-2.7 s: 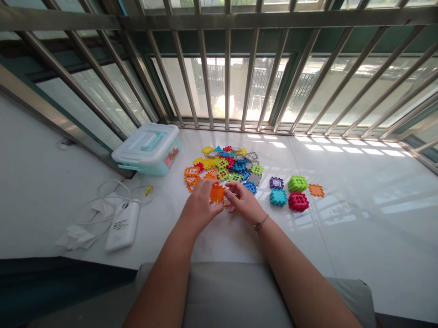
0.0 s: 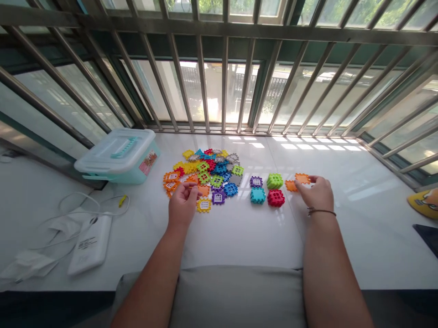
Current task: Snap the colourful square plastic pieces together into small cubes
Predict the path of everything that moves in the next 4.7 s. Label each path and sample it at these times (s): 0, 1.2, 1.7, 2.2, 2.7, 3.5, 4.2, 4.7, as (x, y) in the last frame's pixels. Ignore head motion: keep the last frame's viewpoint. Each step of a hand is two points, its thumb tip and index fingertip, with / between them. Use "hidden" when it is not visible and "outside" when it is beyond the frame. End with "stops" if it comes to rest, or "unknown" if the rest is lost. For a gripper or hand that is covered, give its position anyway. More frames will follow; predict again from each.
solid orange square piece: (302, 179) (292, 185) stops
solid orange square piece: (203, 190) (203, 192) (203, 191) (206, 193) (207, 196) (217, 198) (247, 175) (302, 173)
left hand: (198, 187)/(197, 186) (199, 188)/(197, 188) (205, 197)/(203, 190) (206, 200)/(203, 201) (208, 199)/(205, 198) (216, 193)/(209, 195) (211, 190)/(208, 193) (211, 191)/(208, 193)
right hand: (295, 181)/(307, 178) (286, 190)/(298, 183) (285, 189)/(300, 180) (293, 173)/(294, 170) (210, 226)/(209, 227) (218, 208)/(219, 194) (244, 188)/(257, 179) (295, 175)/(310, 170)

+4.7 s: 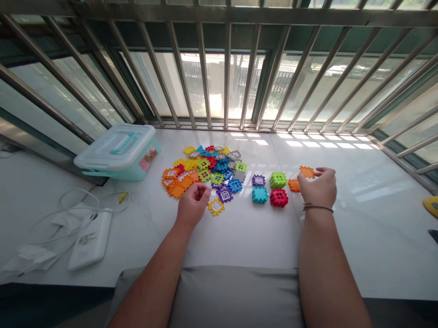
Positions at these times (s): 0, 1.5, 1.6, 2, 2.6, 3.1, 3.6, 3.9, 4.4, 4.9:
solid orange square piece: (307, 172) (295, 184) stops
lime green stack of pieces: (278, 180) (278, 180) (278, 180) (278, 180) (278, 180) (278, 180) (278, 178) (277, 177) (277, 175) (275, 171)
right hand: (300, 174)/(317, 169) (290, 189)/(303, 180) (290, 189)/(303, 180) (291, 189)/(304, 181) (299, 170)/(298, 175) (288, 170)/(283, 187) (285, 170)/(283, 189) (287, 169)/(282, 190) (288, 168)/(279, 188) (289, 165)/(277, 184)

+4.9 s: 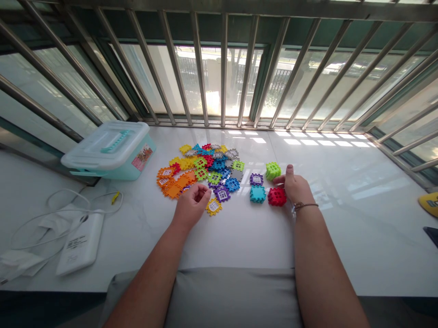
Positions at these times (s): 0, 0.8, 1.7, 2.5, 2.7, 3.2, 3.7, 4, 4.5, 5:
red stack of pieces: (276, 197) (276, 197) (276, 197) (276, 197) (276, 197) (276, 197) (276, 197) (275, 195) (275, 192) (275, 183)
purple square piece with white window: (256, 179) (256, 179) (256, 180) (255, 176) (254, 175) (254, 171) stops
right hand: (287, 164)/(274, 183) (285, 163)/(272, 177) (266, 174)/(259, 179) (260, 176)/(254, 177) (259, 176)/(254, 177) (257, 178)/(253, 180) (281, 169)/(272, 181) (267, 196)/(270, 184) (274, 199)/(270, 182) (274, 190)/(273, 172)

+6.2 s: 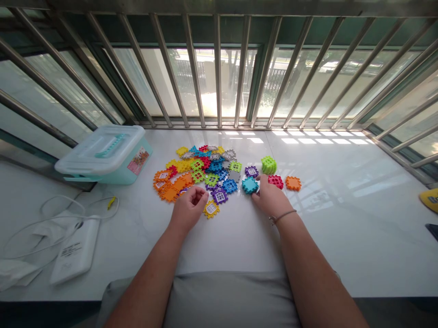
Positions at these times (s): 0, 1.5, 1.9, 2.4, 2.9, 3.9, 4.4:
left hand: (209, 194)/(206, 198) (209, 195)/(206, 198) (209, 194)/(206, 198) (207, 194)/(204, 197) (216, 202)/(217, 196) (213, 199)/(216, 195) (216, 196)/(215, 190)
right hand: (255, 194)/(258, 181) (280, 183)/(286, 180) (287, 184)/(293, 181) (289, 185)/(297, 181) (229, 194)/(226, 191) (220, 206)/(217, 200) (226, 197)/(221, 199)

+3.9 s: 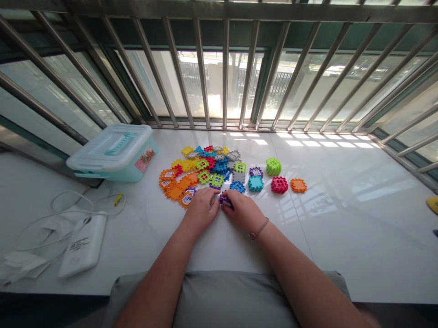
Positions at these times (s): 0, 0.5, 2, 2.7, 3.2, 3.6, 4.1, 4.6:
purple square frame piece: (225, 200) (227, 195) (222, 192) (226, 188) (260, 159) (255, 169) stops
left hand: (218, 199)/(221, 194) (222, 195)/(221, 190) (220, 191)/(225, 190) (219, 190)/(220, 191) (224, 197)/(223, 201) stops
right hand: (225, 205)/(222, 199) (232, 197)/(227, 198) (220, 201)/(222, 190) (222, 197)/(227, 189) (257, 164)/(264, 162) (254, 170)/(260, 172) (253, 171)/(259, 173) (257, 166)/(260, 172)

